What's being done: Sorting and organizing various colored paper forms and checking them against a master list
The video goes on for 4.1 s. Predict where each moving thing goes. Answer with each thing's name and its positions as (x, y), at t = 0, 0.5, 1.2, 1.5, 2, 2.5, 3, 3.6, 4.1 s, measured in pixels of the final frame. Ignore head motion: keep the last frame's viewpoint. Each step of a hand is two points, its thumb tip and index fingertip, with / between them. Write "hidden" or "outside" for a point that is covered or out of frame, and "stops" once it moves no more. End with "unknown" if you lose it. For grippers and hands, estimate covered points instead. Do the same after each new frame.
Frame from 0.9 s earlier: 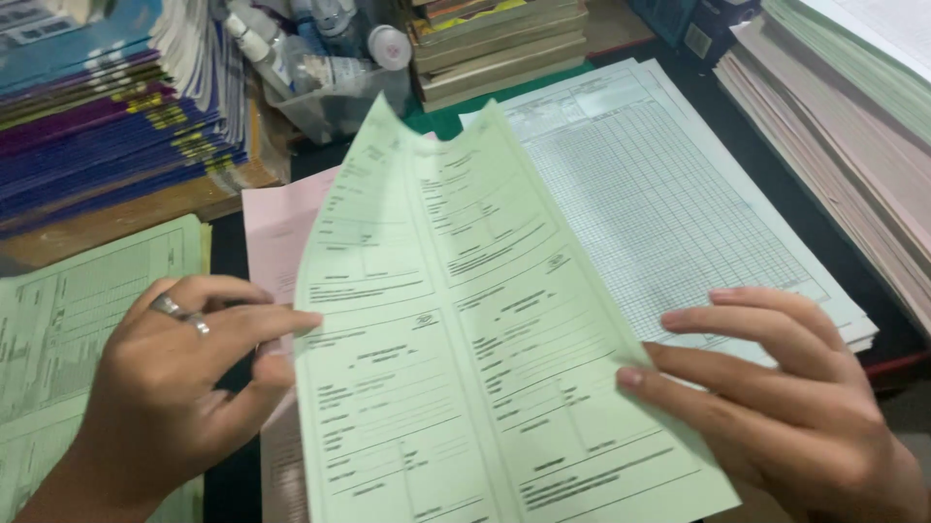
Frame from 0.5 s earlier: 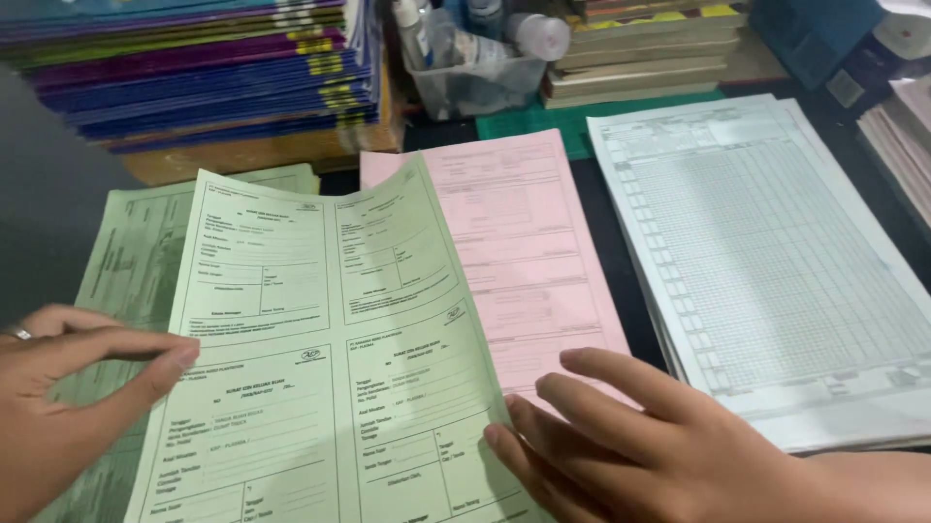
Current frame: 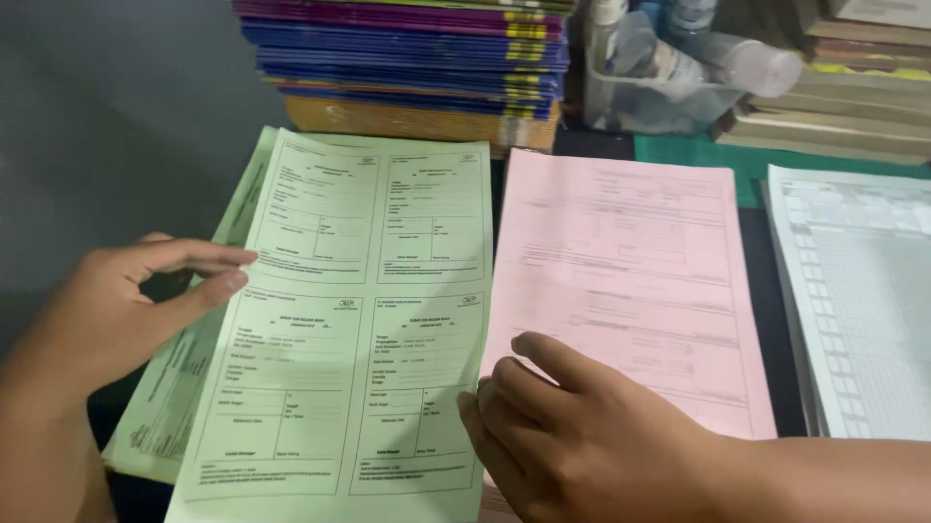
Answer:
green printed form sheet: (356, 305) (345, 282) (339, 285) (349, 286) (350, 289) (347, 289) (346, 290) (578, 232) (578, 232)
left hand: (238, 282)/(252, 263) (246, 246)/(265, 171) (256, 291)/(242, 204) (262, 282)/(259, 202) (259, 275)/(266, 200) (256, 274)/(265, 201) (271, 276)/(266, 203) (280, 275)/(246, 191) (532, 511)/(623, 349)
right hand: (470, 469)/(462, 390) (421, 405)/(429, 389) (415, 402)/(452, 397) (432, 407)/(445, 388) (451, 453)/(502, 426) (468, 360)/(519, 359) (478, 387)/(526, 380) (663, 483)/(630, 400) outside/(824, 403)

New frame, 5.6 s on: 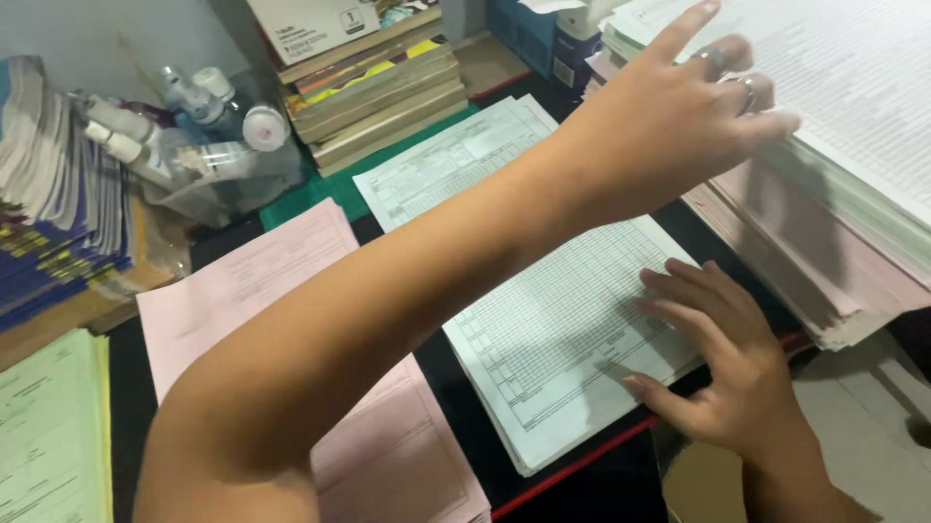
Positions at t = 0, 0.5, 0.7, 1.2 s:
white printed form sheet: (851, 80) (867, 67) (859, 74) (826, 153)
left hand: (727, 127)/(788, 117) (769, 99)/(777, 114) (763, 97)/(759, 112) (699, 74)/(681, 109)

